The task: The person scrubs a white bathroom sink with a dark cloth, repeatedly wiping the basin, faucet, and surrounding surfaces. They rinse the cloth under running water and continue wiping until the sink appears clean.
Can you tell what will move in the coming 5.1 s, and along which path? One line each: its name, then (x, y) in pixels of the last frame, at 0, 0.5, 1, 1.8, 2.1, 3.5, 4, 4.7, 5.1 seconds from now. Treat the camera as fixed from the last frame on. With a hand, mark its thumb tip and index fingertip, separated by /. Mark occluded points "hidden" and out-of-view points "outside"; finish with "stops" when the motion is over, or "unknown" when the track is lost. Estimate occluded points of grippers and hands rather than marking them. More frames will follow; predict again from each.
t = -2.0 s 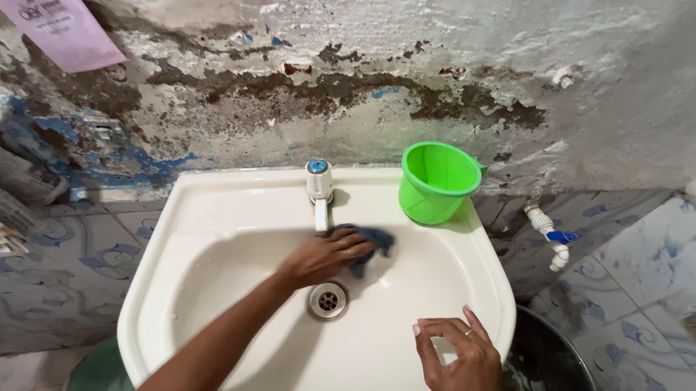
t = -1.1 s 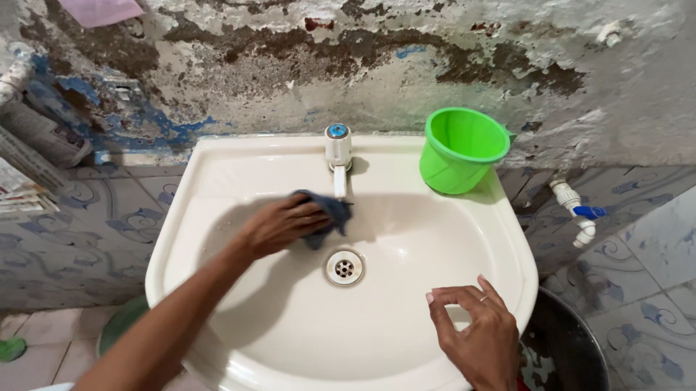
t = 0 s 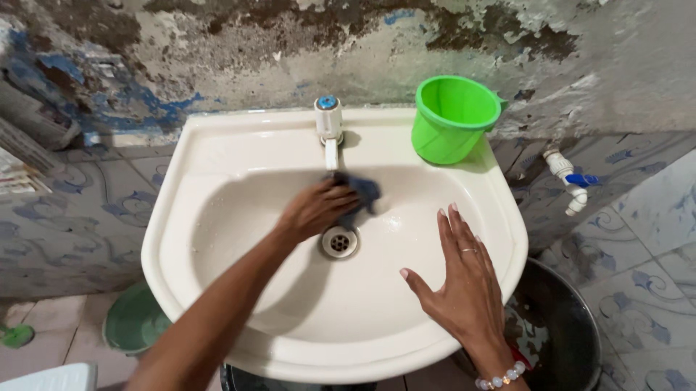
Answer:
dark blue cloth: (359, 199) (317, 206) (367, 195) (289, 199) (377, 195) (406, 201) (297, 219) (292, 208) (391, 196)
left hand: (334, 216)/(359, 200) (295, 216)/(315, 207) (347, 208)/(370, 194) (260, 212)/(293, 194) (358, 204)/(384, 190) (387, 211)/(410, 201) (273, 230)/(290, 221) (277, 217)/(305, 196) (374, 212)/(401, 197)
right hand: (404, 274)/(444, 208) (408, 275)/(442, 217) (411, 269)/(443, 219) (415, 269)/(436, 229) (415, 270)/(437, 230) (417, 266)/(434, 240) (425, 270)/(436, 251) (420, 271)/(432, 257) (418, 265)/(430, 251)

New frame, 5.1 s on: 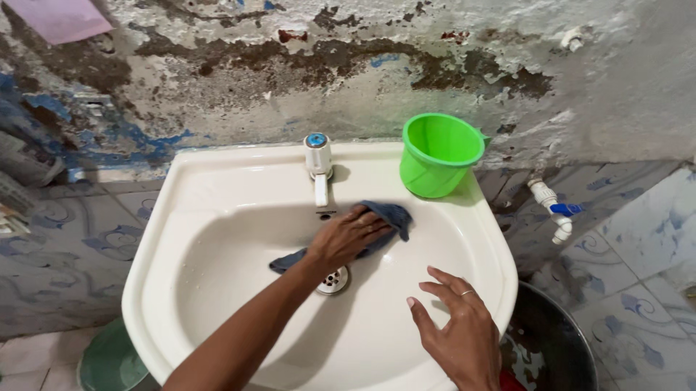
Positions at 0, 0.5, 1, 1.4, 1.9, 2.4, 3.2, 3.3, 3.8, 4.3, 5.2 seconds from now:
dark blue cloth: (381, 225) (359, 245) (247, 239) (285, 233) (380, 229) (356, 253) (362, 328) (409, 327) (223, 295) (396, 356) (374, 371)
left hand: (364, 241)/(391, 226) (334, 261)/(352, 248) (221, 258)/(240, 235) (269, 242)/(299, 222) (360, 244)/(390, 225) (334, 268)/(355, 256) (381, 352)/(362, 347) (426, 348)/(405, 350) (247, 318)/(227, 323) outside/(408, 369) outside/(383, 381)
right hand: (409, 300)/(421, 285) (418, 302)/(429, 287) (415, 305)/(424, 295) (416, 304)/(422, 297) (413, 301)/(421, 292) (423, 305)/(428, 299) (417, 305)/(425, 302) (419, 302)/(425, 303) (420, 309)/(425, 308) stops

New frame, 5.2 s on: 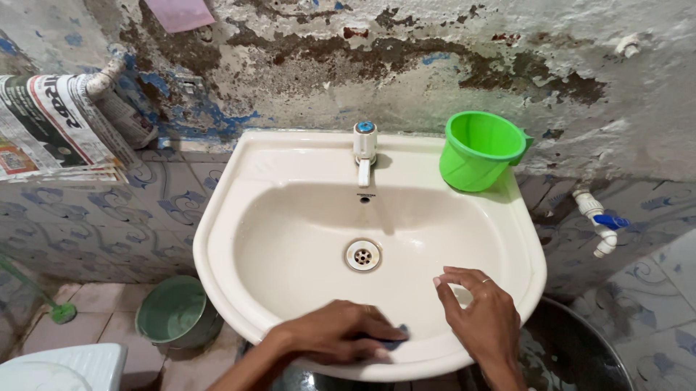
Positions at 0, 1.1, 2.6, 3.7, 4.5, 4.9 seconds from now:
dark blue cloth: (393, 338) (364, 269) stops
left hand: (382, 353)/(400, 337) (379, 140)/(385, 124) (335, 210)/(351, 212) (341, 210)/(351, 220) (353, 105)/(359, 102) (330, 175)/(333, 178)
right hand: (440, 285)/(446, 285) (369, 195)/(360, 192) (385, 207)/(375, 207) (377, 217)/(367, 218) (393, 110)/(374, 109) (369, 174)/(359, 173)

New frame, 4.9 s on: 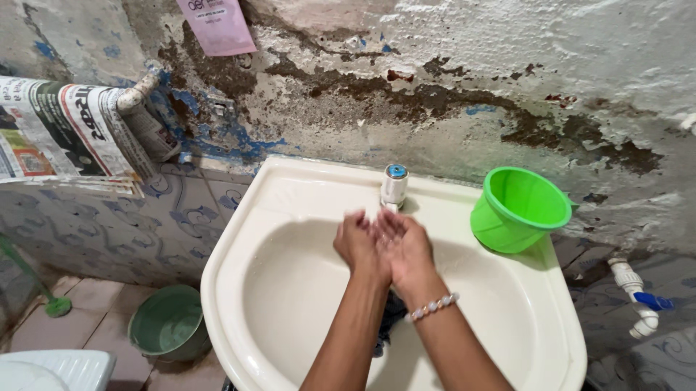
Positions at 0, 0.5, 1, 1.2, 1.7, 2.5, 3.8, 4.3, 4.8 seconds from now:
left hand: (357, 214)/(360, 217) (360, 247)/(372, 256) (371, 247)/(376, 258) (365, 245)/(369, 253) (295, 162)/(303, 164) (366, 251)/(379, 259) (389, 151)/(402, 154) (346, 214)/(355, 217) (365, 243)/(376, 252)
right hand: (398, 216)/(387, 214) (395, 251)/(391, 255) (402, 255)/(397, 258) (395, 251)/(388, 255) (338, 152)/(323, 163) (410, 260)/(399, 261) (437, 160)/(419, 156) (432, 212)/(430, 220) (403, 250)/(395, 252)

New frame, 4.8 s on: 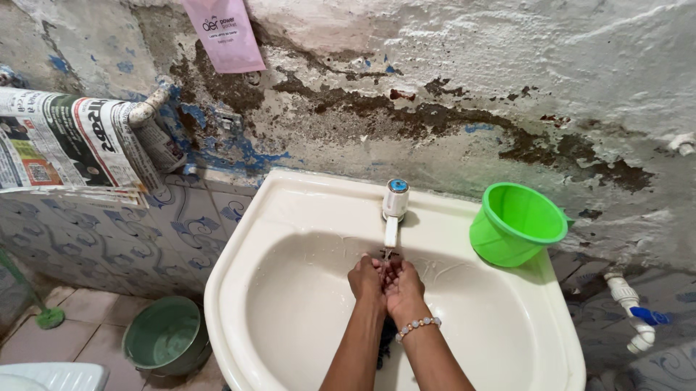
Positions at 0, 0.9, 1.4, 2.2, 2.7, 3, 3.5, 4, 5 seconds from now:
left hand: (365, 255)/(376, 264) (388, 262)/(390, 269) (365, 257)/(377, 265) (480, 262)/(474, 266) (378, 264)/(382, 266) (365, 260)/(377, 264) (368, 261)/(379, 266) (369, 262)/(378, 267) (371, 266)/(380, 270)
right hand: (403, 262)/(395, 264) (395, 276)/(380, 278) (400, 266)/(390, 268) (492, 274)/(480, 275) (413, 273)/(402, 270) (408, 269)/(397, 267) stops

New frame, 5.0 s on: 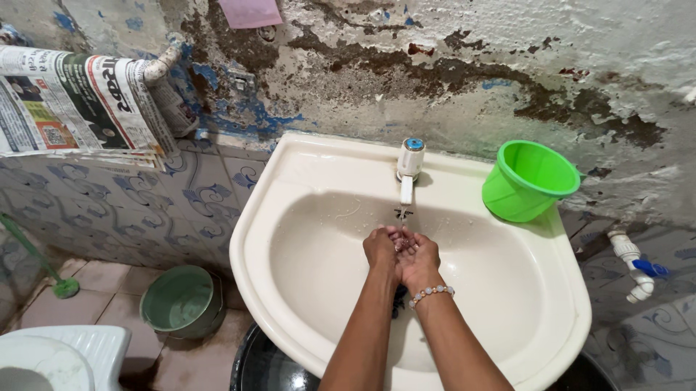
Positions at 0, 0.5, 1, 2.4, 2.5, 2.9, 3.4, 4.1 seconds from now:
left hand: (384, 227)/(393, 230) (376, 153)/(381, 159) (413, 117)/(416, 128) (422, 158)/(408, 149) (426, 160)/(406, 153) (421, 142)/(413, 143) (431, 155)/(418, 141) (424, 162)/(413, 151)
right hand: (416, 234)/(405, 232) (421, 161)/(407, 159) (430, 129)/(430, 127) (399, 198)/(410, 184) (401, 200)/(409, 186) (412, 196)/(412, 191) (405, 198)/(414, 185) (400, 197)/(412, 182)

